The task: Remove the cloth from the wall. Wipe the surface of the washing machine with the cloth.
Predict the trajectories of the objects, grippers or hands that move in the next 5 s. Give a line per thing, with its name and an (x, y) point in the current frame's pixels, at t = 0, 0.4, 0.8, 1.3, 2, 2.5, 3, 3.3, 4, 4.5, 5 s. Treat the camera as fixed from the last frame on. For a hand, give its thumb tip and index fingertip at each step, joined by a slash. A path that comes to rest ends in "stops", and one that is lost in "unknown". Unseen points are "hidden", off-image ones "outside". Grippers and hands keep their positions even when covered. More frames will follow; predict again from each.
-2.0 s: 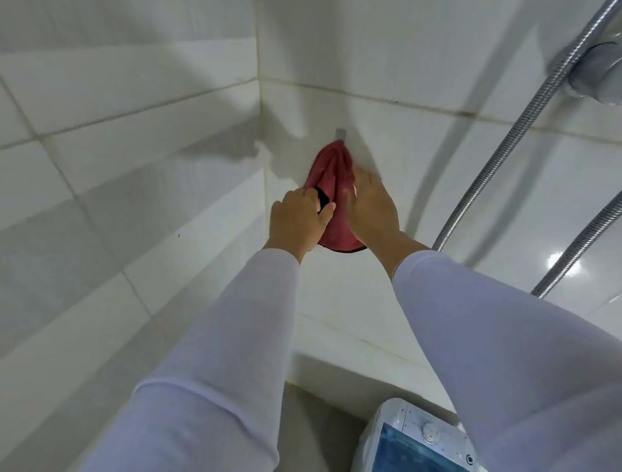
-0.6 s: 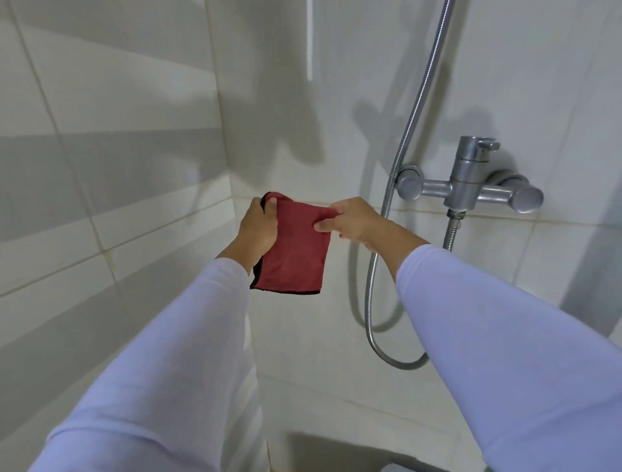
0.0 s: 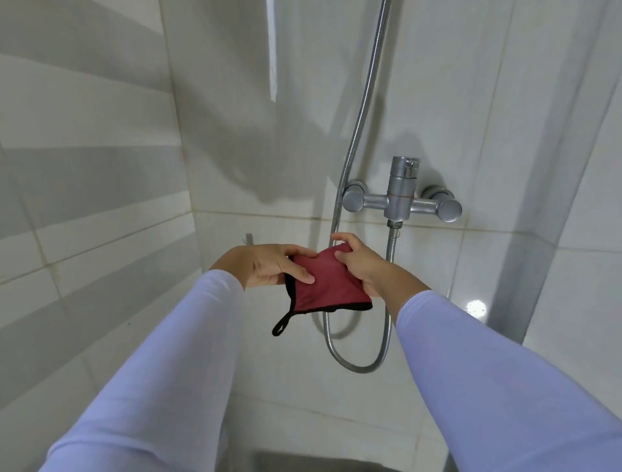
red cloth with black trim: (326, 284) (310, 365) (316, 414) outside outside outside outside outside outside outside outside
left hand: (311, 283)/(319, 260) (297, 357)/(302, 348) (305, 405)/(299, 397) (349, 469)/outside outside outside outside outside outside outside outside
right hand: (335, 252)/(327, 235) (319, 366)/(313, 360) (319, 416)/(317, 404) (366, 469)/(364, 465) outside outside outside outside outside outside outside

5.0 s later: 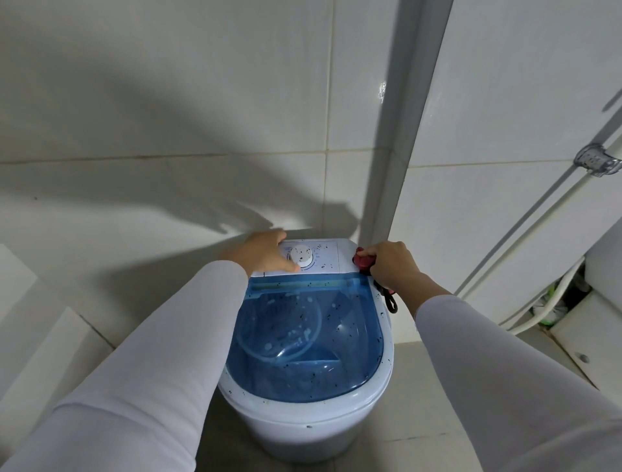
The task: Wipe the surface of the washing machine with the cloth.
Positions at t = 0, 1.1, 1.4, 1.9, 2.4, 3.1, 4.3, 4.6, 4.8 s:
red cloth with black trim: (365, 262) (383, 309) (387, 328) (392, 369) (382, 391) (345, 425) (267, 373) (265, 395) (282, 405)
left hand: (299, 268)/(285, 236) (287, 309)/(257, 244) (286, 312)/(242, 250) (286, 310)/(236, 260) (277, 334)/(216, 295) (271, 396)/(215, 332) (293, 413)/(198, 375) (294, 410)/(198, 376) (297, 417)/(200, 375)
right hand: (382, 261)/(359, 253) (382, 305)/(373, 306) (388, 323)/(377, 326) (398, 363)/(381, 365) (394, 389)/(380, 383) (348, 426)/(343, 421) (284, 357)/(251, 362) (263, 387)/(248, 397) (277, 400)/(259, 412)

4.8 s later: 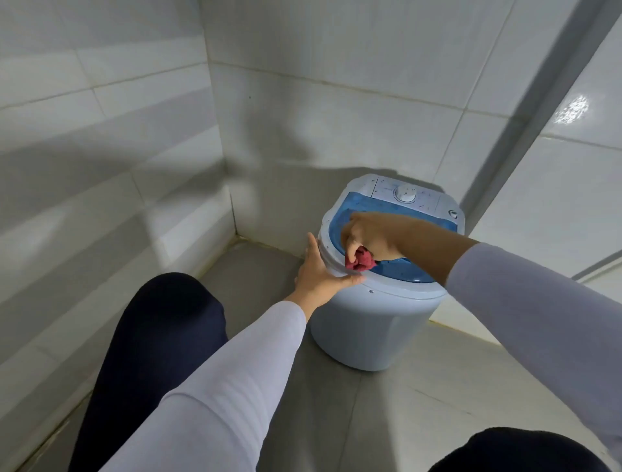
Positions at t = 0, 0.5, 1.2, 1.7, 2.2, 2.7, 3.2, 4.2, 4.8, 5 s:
red cloth with black trim: (363, 259) (387, 280) (356, 256) (338, 246) (337, 218) (329, 229) (336, 217) (351, 192) (372, 165) (363, 193)
left hand: (368, 276)/(311, 231) (355, 281)/(308, 230) (362, 277)/(311, 230) (357, 275)/(307, 229) (347, 262)/(301, 225) (334, 240)/(295, 210) (336, 240)/(300, 208) (340, 203)/(311, 185) (343, 196)/(321, 182) (348, 196)/(326, 182)
right hand: (362, 252)/(346, 259) (391, 277)/(365, 277) (354, 252)/(335, 254) (338, 239)/(321, 244) (332, 217)/(322, 215) (330, 216)/(312, 227) (331, 210)/(317, 211) (350, 185)/(339, 189) (382, 153)/(361, 159) (371, 182)/(349, 187)

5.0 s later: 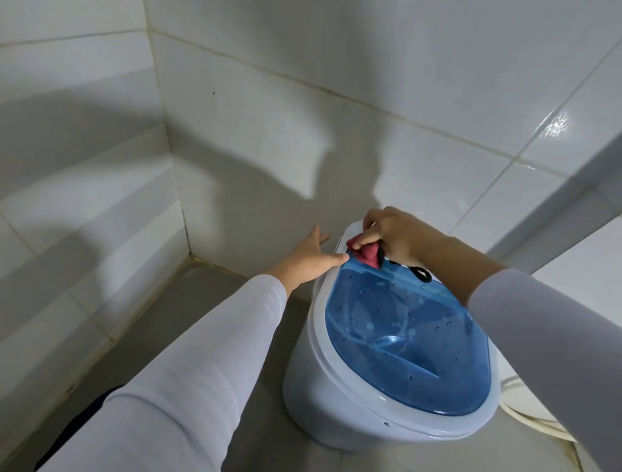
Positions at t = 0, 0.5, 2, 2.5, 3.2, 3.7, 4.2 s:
red cloth with black trim: (368, 252) (364, 242) (404, 232) (402, 255) (413, 235) (443, 247) (448, 266)
left hand: (348, 253)/(316, 223) (350, 253)/(317, 223) (372, 238)/(359, 207) (371, 240)/(357, 202) (387, 243)/(371, 200) (384, 243)/(368, 198) (383, 242)/(362, 198)
right hand: (380, 239)/(350, 240) (378, 231)/(349, 228) (428, 220)/(396, 217) (413, 238)/(386, 250) (434, 223)/(396, 226) (471, 242)/(431, 239) (469, 262)/(440, 251)

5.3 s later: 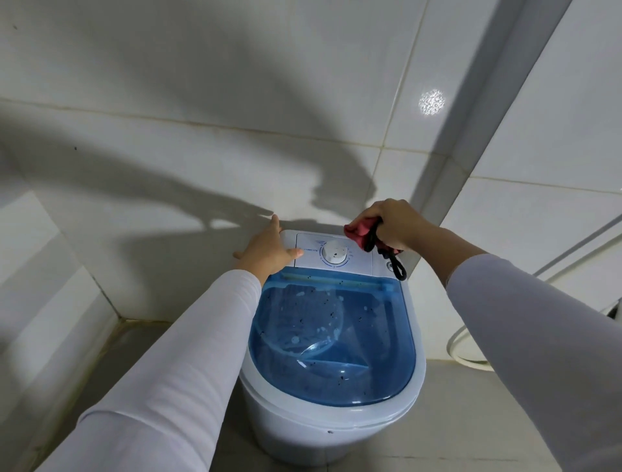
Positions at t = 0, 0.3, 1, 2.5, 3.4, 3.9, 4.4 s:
red cloth with black trim: (364, 234) (339, 246) (355, 259) (278, 252) (261, 276) (267, 278) (298, 281)
left hand: (300, 251)/(272, 213) (301, 250)/(273, 213) (300, 249)/(273, 212) (255, 308)/(223, 270) stops
right hand: (388, 225)/(351, 226) (362, 236)/(329, 235) (365, 249)/(343, 256) (295, 243)/(267, 228) (296, 285)/(253, 264) (296, 292)/(260, 264) (328, 294)/(291, 267)

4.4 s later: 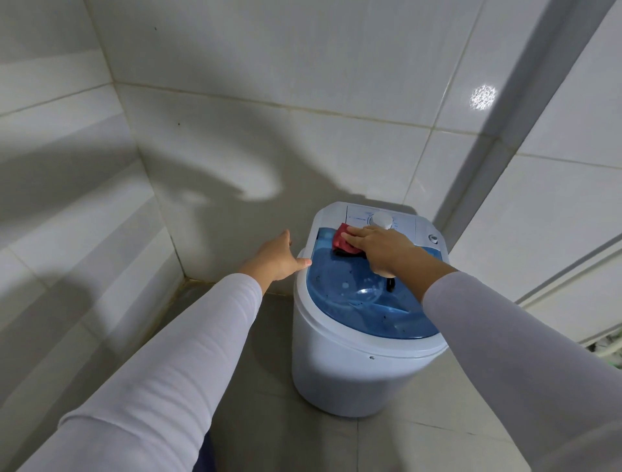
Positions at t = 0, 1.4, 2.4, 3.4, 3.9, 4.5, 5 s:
red cloth with black trim: (348, 240) (457, 270) (323, 246) (331, 254) (361, 261) (412, 272) (449, 286)
left hand: (310, 260)/(288, 228) (311, 258)/(294, 229) (309, 278)/(291, 243) (304, 278)/(294, 243) stops
right hand: (374, 253)/(342, 229) (491, 282)/(456, 260) (342, 236)/(311, 230) (354, 260)/(318, 250) (387, 269)/(349, 259) (437, 280)/(396, 270) (478, 292)/(434, 280)

